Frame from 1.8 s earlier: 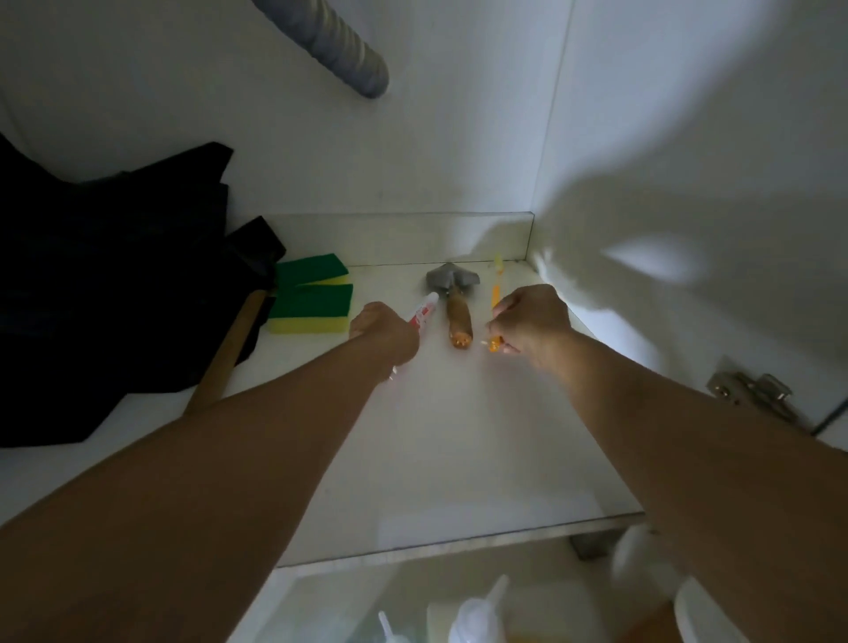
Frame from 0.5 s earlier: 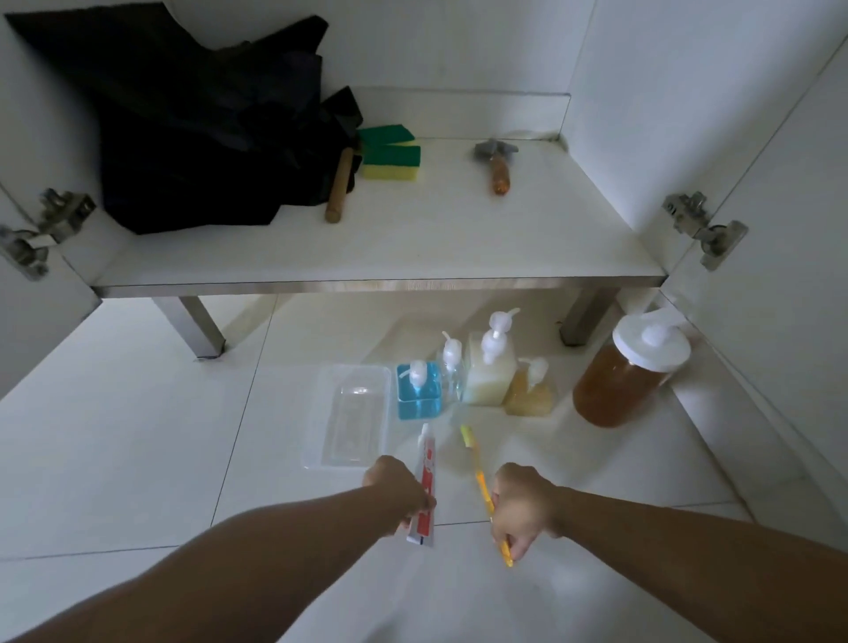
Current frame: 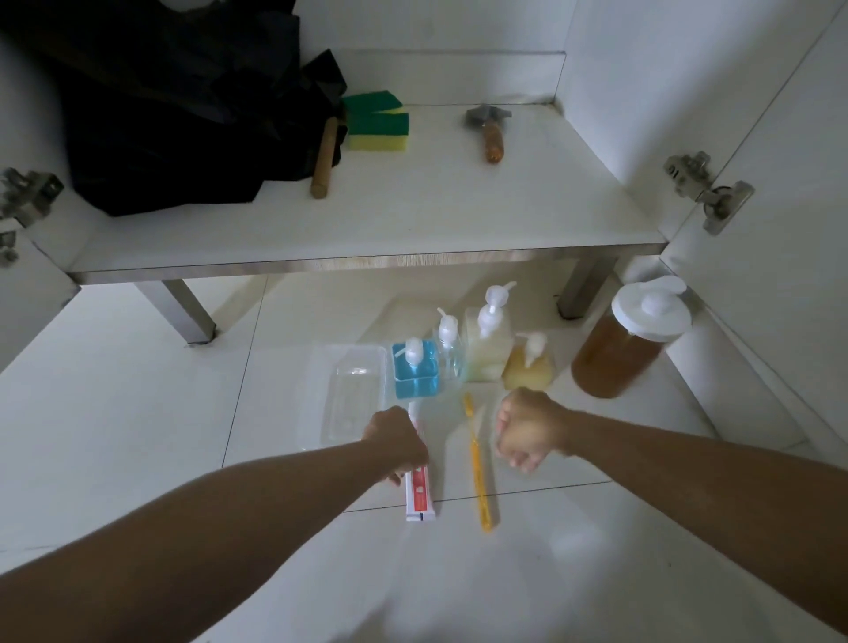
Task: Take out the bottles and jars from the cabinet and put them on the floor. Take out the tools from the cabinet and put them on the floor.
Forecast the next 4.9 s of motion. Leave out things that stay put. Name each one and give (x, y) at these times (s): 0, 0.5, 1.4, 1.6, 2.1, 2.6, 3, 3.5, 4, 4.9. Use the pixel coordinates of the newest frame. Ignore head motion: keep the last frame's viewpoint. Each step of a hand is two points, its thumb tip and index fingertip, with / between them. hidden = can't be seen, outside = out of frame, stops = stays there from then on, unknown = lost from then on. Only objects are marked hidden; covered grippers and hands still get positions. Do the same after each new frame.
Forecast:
red and white toothpaste tube: (419, 475) (401, 438) stops
small hoe with long wooden handle: (325, 154) (325, 154) (327, 156) (327, 150) (326, 131) (312, 162) (286, 167) (195, 168) (110, 224) (173, 457)
metal trowel with wooden handle: (490, 131) (490, 131) (488, 123) (483, 115) (434, 116) (427, 127) (409, 148) (334, 156) (260, 213) (261, 428)
left hand: (424, 461)/(411, 447) (381, 184)/(342, 184) (335, 140)/(324, 148) (334, 130)/(326, 141) (332, 113)/(329, 128) (328, 168)/(315, 163) (293, 176)/(283, 158) (198, 189)/(189, 155) (98, 267)/(101, 242) (159, 502)/(157, 487)
right hand: (503, 451)/(504, 448) (491, 197)/(491, 180) (485, 128)/(495, 128) (479, 117)/(485, 139) (427, 111)/(432, 149) (421, 115)/(423, 168) (398, 168)/(405, 167) (315, 200)/(319, 180) (228, 264)/(245, 248) (222, 485)/(251, 455)

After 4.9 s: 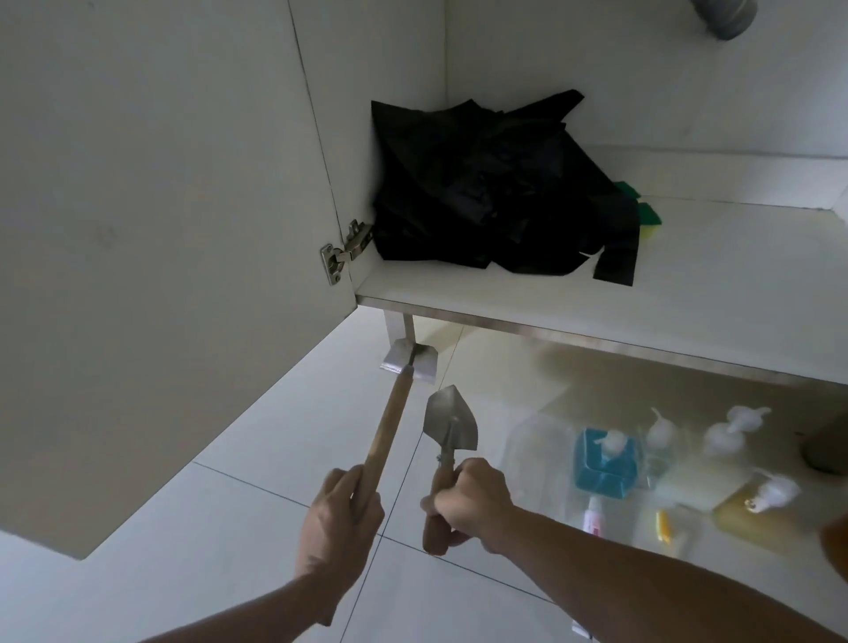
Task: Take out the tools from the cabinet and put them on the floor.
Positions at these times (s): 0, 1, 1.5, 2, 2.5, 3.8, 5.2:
small hoe with long wooden handle: (375, 460) (398, 447) (418, 415) stops
metal trowel with wooden handle: (445, 463) (450, 458) (444, 431) stops
green and yellow sponge: (648, 219) (648, 219) (648, 219) (648, 219) (656, 214) (834, 228) outside
green and yellow sponge: (627, 191) (627, 191) (627, 191) (627, 191) (627, 191) (635, 204) (798, 288)
left hand: (371, 497)/(374, 484) (397, 477)/(385, 483) (457, 334)/(451, 320) (588, 233)/(576, 215) (650, 213)/(646, 201) (625, 218)/(621, 189) (768, 319)/(761, 250)
right hand: (420, 506)/(442, 486) (444, 474)/(453, 468) (485, 341)/(500, 336) (668, 234)/(676, 223) (693, 239)/(690, 218) (762, 223)/(770, 206) outside

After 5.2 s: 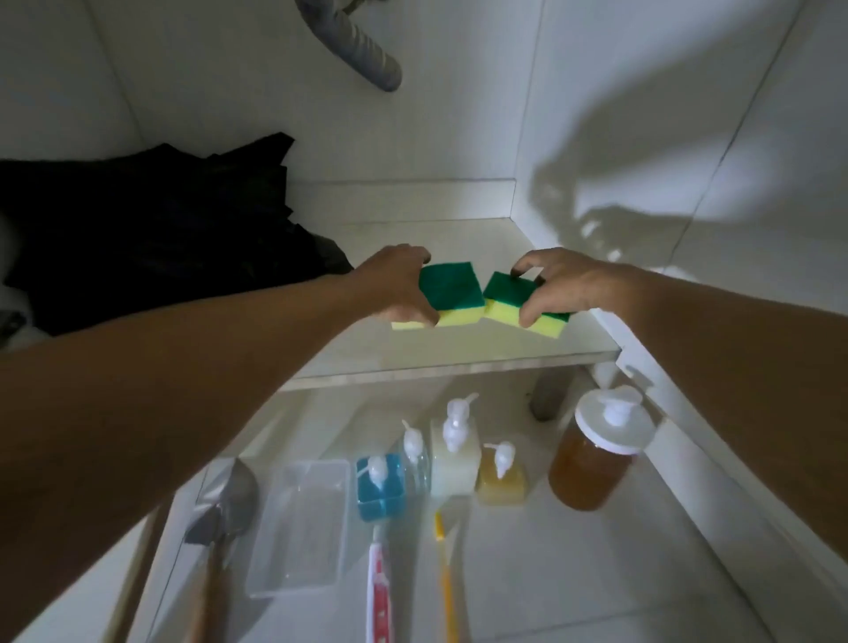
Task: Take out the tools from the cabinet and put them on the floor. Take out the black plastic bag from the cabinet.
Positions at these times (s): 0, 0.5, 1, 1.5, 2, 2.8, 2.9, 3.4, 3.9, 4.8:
green and yellow sponge: (526, 304) (642, 514) (599, 563) (576, 550) (592, 566) hidden hidden hidden hidden hidden
green and yellow sponge: (444, 294) (523, 470) (499, 546) (506, 554) (494, 542) stops
black plastic bag: (159, 232) (159, 232) (159, 232) (159, 232) (159, 232) (159, 232) (208, 245) (248, 251) (256, 279) (279, 297)
left hand: (439, 323)/(428, 265) (521, 532)/(518, 451) (502, 602)/(496, 520) (512, 617)/(499, 522) (473, 537)/(461, 470) (178, 251)/(96, 196) (161, 241)/(49, 177) (209, 284)/(127, 240) (216, 289)/(178, 260) (220, 300)/(186, 272)
right hand: (521, 322)/(508, 275) (635, 550)/(629, 467) (582, 592)/(604, 530) (577, 559)/(596, 533) (554, 500)/(564, 515) (300, 298)/(320, 277) (277, 288)/(297, 259) (245, 176)/(284, 214) (155, 188)/(230, 155) (202, 221)/(220, 221)

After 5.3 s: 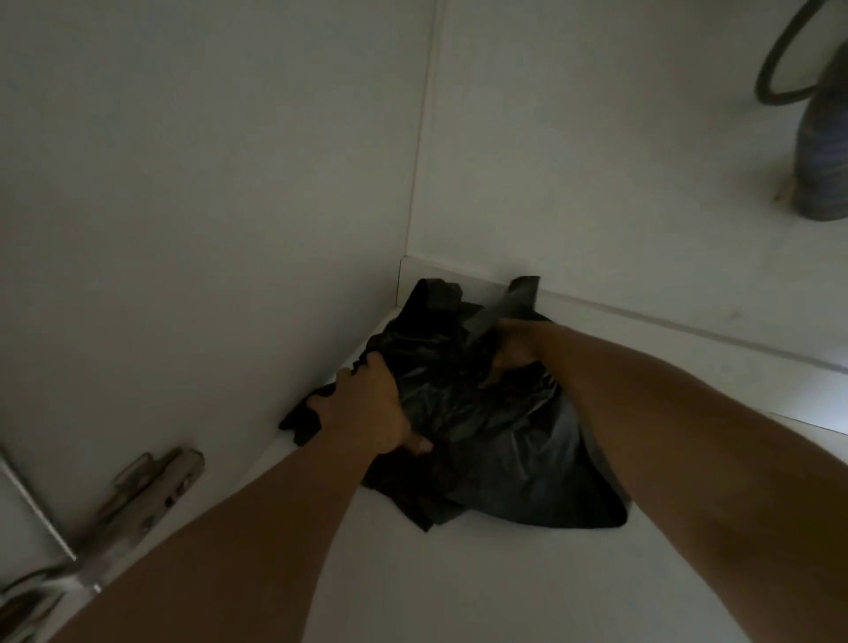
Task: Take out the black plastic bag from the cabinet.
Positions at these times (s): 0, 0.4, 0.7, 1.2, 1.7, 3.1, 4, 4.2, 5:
black plastic bag: (470, 411) (475, 436) (480, 498) (484, 536) (494, 525) outside hidden hidden hidden
left hand: (442, 457)/(376, 359) (376, 415)/(369, 413) (360, 460)/(359, 435) (369, 462)/(356, 418) (362, 469)/(364, 436) outside/(139, 617) unknown

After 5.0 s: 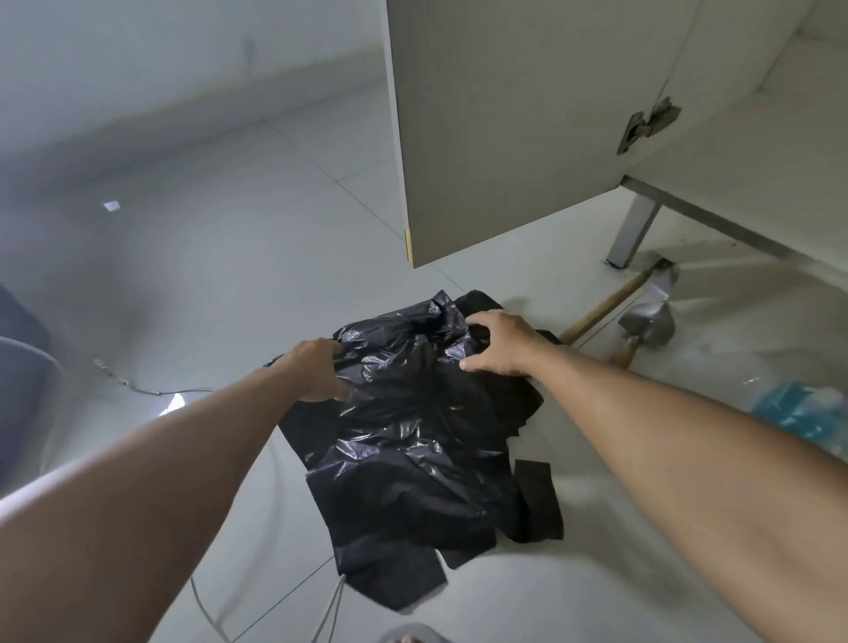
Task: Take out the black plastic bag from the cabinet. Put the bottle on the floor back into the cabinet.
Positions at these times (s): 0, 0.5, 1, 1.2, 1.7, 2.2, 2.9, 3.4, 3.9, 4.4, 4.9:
black plastic bag: (411, 444) (539, 464) (539, 464) (539, 464) hidden hidden hidden hidden hidden hidden hidden
left hand: (350, 396)/(337, 350) (522, 358)/(502, 331) (748, 387)/(731, 347) (818, 422)/(810, 382) outside outside outside outside outside outside outside
right hand: (461, 365)/(469, 317) (691, 351)/(690, 343) outside outside outside outside outside outside outside outside outside

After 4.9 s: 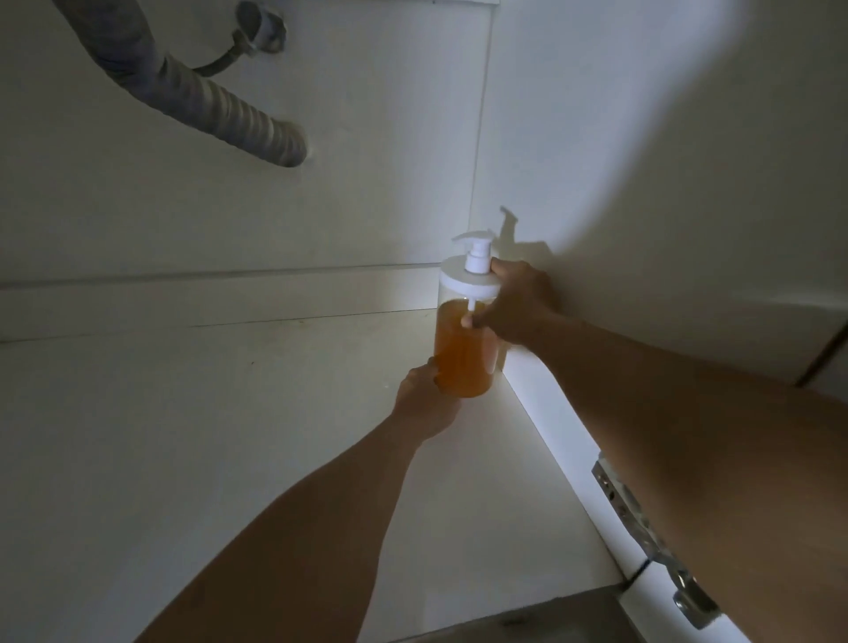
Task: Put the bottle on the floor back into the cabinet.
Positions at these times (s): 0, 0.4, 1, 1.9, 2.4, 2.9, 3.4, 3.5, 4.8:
large pump bottle of amber liquid: (468, 325) (454, 291) (448, 276) stops
square pump bottle of cream liquid: outside outside outside outside outside outside outside outside (448, 428)
small pump bottle of yellow liquid: outside outside outside outside outside outside outside outside (548, 492)
left hand: (453, 381)/(450, 369) (476, 399)/(437, 345) (470, 405)/(432, 345) (467, 469)/(439, 431) outside outside outside outside (462, 462)/(442, 390)
right hand: (458, 322)/(477, 277) (428, 283)/(461, 250) (440, 263)/(466, 237) (488, 415)/(497, 385) outside outside outside outside (562, 476)/(561, 446)

